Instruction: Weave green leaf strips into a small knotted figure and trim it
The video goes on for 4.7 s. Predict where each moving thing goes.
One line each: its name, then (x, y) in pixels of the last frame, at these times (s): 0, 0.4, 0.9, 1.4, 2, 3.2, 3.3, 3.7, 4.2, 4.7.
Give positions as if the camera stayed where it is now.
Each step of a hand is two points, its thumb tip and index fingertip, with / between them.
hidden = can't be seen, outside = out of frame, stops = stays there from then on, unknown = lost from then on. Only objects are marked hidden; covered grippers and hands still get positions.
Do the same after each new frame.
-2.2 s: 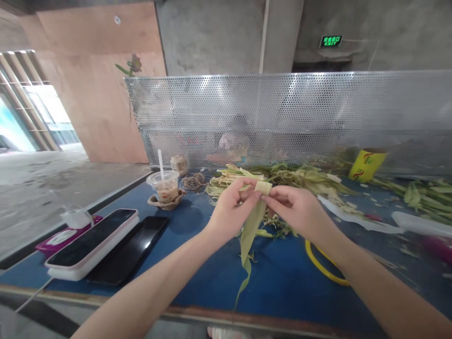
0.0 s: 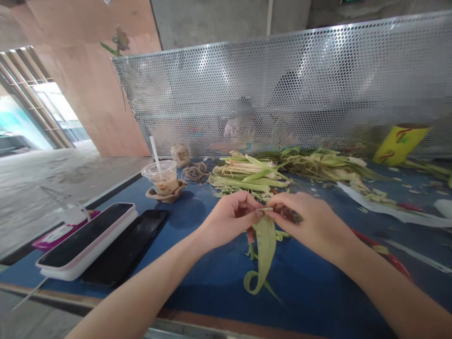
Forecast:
long green corn husk strip: (266, 247) (274, 254) (272, 259) (276, 252) (276, 252) (279, 255) (278, 255) (279, 256) (272, 255) (272, 248)
left hand: (269, 212)/(263, 215) (270, 212)/(262, 201) (268, 217)/(265, 204) (265, 220)/(268, 214) (265, 214)/(262, 215) (271, 225)/(269, 211) (272, 225)/(270, 206) (272, 226)/(271, 210) (271, 217)/(270, 211) (271, 221)/(258, 211)
right hand: (271, 213)/(268, 215) (276, 212)/(265, 220) (277, 220)/(266, 228) (269, 215)/(262, 214) (272, 215)/(267, 219) (268, 216)/(267, 218) (267, 217)/(266, 219) (271, 220)/(269, 227) (272, 216)/(270, 221) (267, 214)/(266, 214)

